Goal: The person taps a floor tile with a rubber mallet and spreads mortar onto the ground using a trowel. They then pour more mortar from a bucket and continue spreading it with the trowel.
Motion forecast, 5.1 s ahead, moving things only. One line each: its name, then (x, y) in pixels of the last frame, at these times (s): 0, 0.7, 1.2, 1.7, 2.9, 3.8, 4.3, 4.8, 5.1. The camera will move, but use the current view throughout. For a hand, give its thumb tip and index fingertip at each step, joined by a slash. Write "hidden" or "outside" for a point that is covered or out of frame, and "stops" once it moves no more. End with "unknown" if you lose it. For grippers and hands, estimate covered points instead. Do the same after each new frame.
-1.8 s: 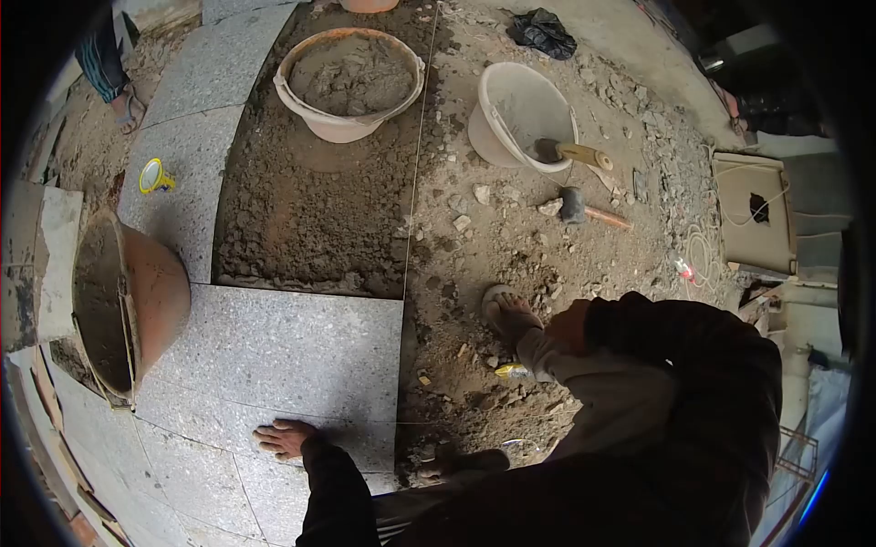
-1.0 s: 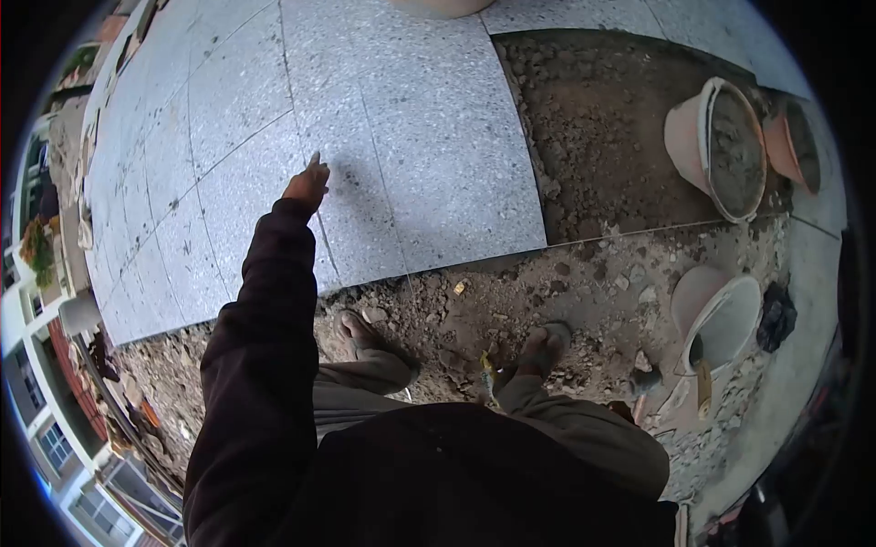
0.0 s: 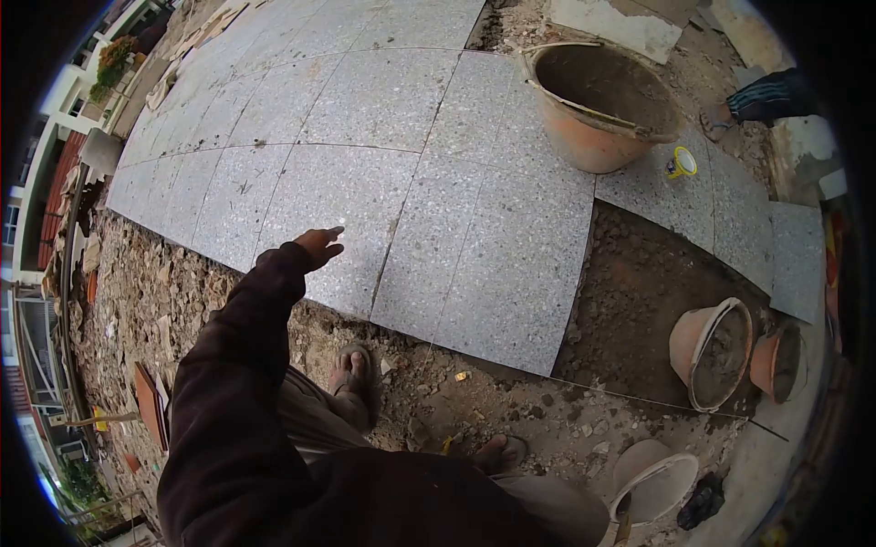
rubber mallet with wooden handle: hidden (530, 369) (515, 282) (534, 241) (481, 276) (538, 273) (571, 265) (475, 252) (654, 244)
left hand: (342, 250)/(342, 229) (505, 241)/(493, 181) (508, 216)/(493, 182) (505, 216)/(491, 184) (499, 219)/(486, 185) (469, 213)/(469, 183) unknown
right hand: (539, 487)/(537, 491) (501, 406)/(516, 414) (494, 304)/(506, 311) (500, 286)/(518, 292) (475, 317)/(495, 319) (478, 316)/(487, 324) (457, 282)/(473, 286) (452, 297)/(467, 309) (433, 248)/(462, 237)

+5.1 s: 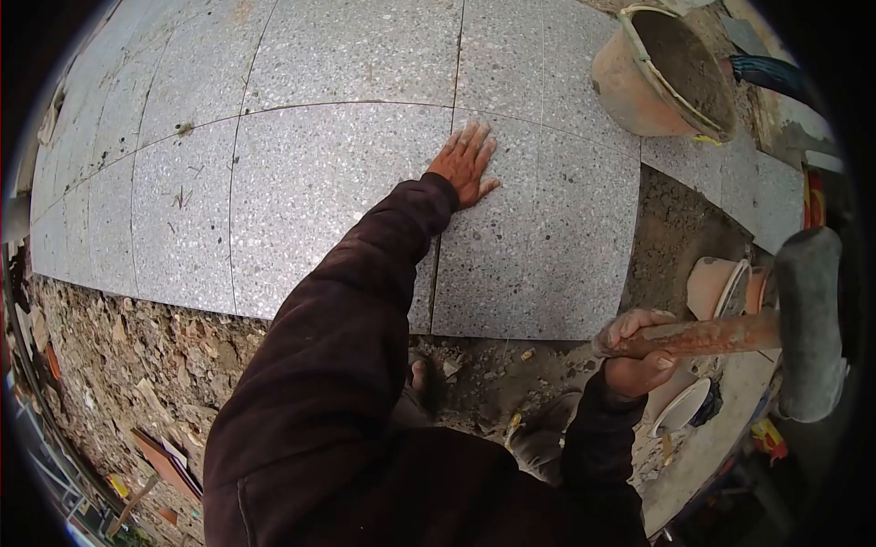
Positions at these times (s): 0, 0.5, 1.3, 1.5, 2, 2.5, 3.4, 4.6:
rubber mallet with wooden handle: (776, 330) (560, 311) (646, 350) (571, 311) (735, 452) (631, 211) (621, 282) (576, 285)
left hand: (498, 176)/(493, 137) (492, 261)/(501, 225) (494, 260)/(504, 226) (494, 259)/(504, 225) (553, 193)/(551, 157) (558, 160)/(555, 129) (557, 159)/(549, 128) (496, 232)/(505, 190)
right hand: (674, 364)/(656, 312) (541, 366)/(546, 359) (590, 393)/(583, 373) (559, 367)/(563, 361) (672, 404)/(675, 363) (613, 282)/(614, 285) (591, 353)/(575, 353) (557, 350)/(559, 347)

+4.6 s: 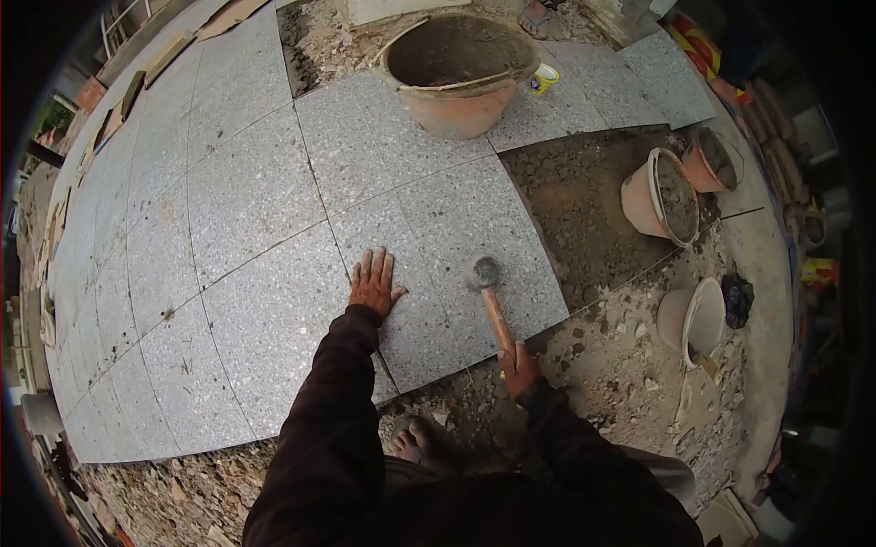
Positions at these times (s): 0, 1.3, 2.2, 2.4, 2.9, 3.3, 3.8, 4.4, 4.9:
rubber mallet with wooden handle: (487, 290) (490, 305) (452, 193) (398, 222) (401, 242) (471, 225) (506, 268) (573, 343) (571, 344)
left hand: (404, 289)/(389, 255) (404, 288)/(392, 256) (380, 266)/(346, 234) (375, 267)/(339, 236) unknown
right hand: (501, 353)/(511, 349) (515, 364)/(522, 357) (468, 298)/(479, 262) (431, 292)/(442, 264) (440, 303)/(447, 277) (492, 299)/(504, 274) (518, 341)/(527, 325) (570, 404)/(575, 407) (566, 410)/(570, 407)

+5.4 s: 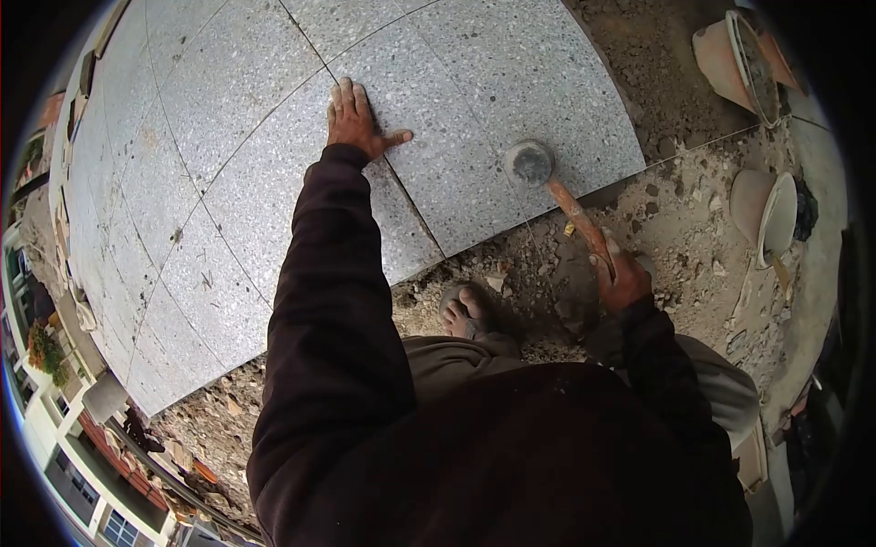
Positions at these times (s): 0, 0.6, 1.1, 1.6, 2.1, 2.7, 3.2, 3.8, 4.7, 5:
rubber mallet with wooden handle: (545, 179) (563, 165) (576, 168) (524, 104) (495, 81) (520, 47) (584, 86) (597, 112) (790, 406) (761, 387)
right hand: (598, 261)/(607, 234) (599, 255)/(610, 246) (604, 266)/(608, 266) (566, 200)/(573, 192) (543, 176)/(553, 155) (547, 119)/(560, 106) (613, 172)/(621, 164) (618, 193)/(630, 185) (740, 495)/(767, 485) (719, 442)/(736, 439)

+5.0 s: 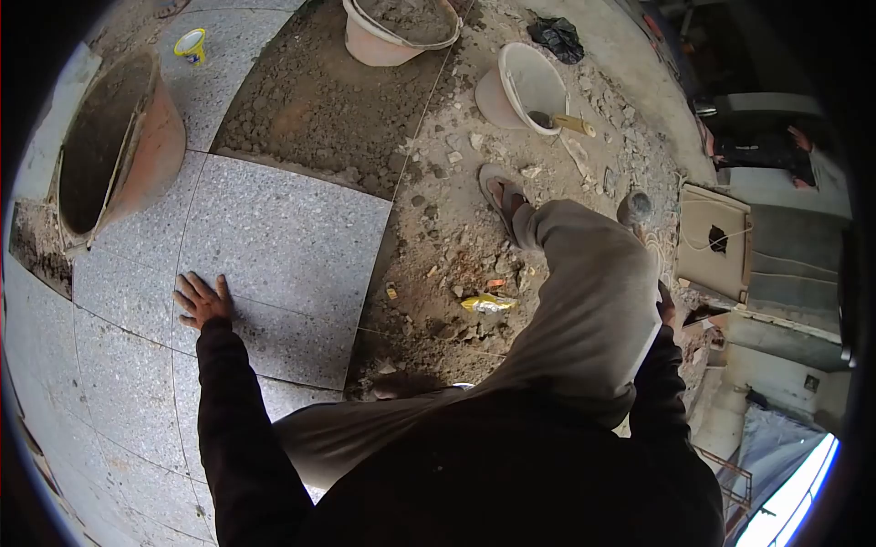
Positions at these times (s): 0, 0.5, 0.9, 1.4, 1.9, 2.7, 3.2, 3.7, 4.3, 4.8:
rubber mallet with wooden handle: (637, 219) (601, 147) (522, 137) stops
metal trowel with wooden handle: (558, 122) (558, 122) (558, 122) (558, 122) (558, 122) (626, 128) (655, 152) (646, 216) (633, 90) (349, 21)
whitish plastic bucket: (521, 90) (521, 90) (523, 93) (591, 105) (615, 135) stops
left hand: (221, 278)/(188, 274) (259, 241)/(221, 237) (328, 155)/(312, 138) (317, 159)/(292, 134) (390, 202)/(362, 192) (490, 132)/(478, 123) (465, 74)/(446, 67) (466, 48)/(447, 35) (387, 45)/(370, 53) (416, 85)/(402, 94)
right hand: (650, 285)/(661, 268) (584, 198)/(598, 194) (555, 121)/(551, 117) (606, 142)/(599, 136) (565, 123)/(557, 119) (619, 124)/(617, 118) (648, 185)/(655, 181) (624, 228)/(633, 234) (632, 95)/(630, 96) (404, 36)/(395, 20)

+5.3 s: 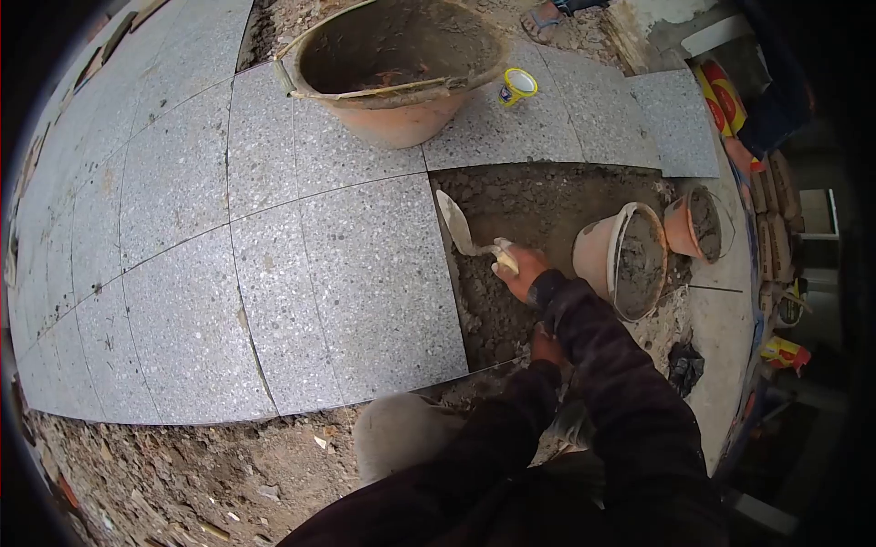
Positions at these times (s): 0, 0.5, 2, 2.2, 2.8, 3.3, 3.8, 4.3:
metal trowel with wooden handle: (467, 237) (472, 215) (480, 335) (499, 351) (509, 352) (491, 301) (489, 245) (670, 251)
left hand: (566, 332)/(553, 316) (506, 384)/(503, 355) (453, 312)/(450, 284) (460, 316)/(458, 288) (472, 330)/(469, 298) (484, 339)/(481, 306) (479, 342)/(475, 310) (497, 335)/(494, 302)
right hand: (497, 266)/(500, 245) (504, 242)/(500, 231) (517, 362)/(515, 346) (543, 371)/(540, 354) (549, 369)/(542, 350) (535, 332)/(532, 313) (515, 284)/(519, 270) (673, 293)/(686, 276)

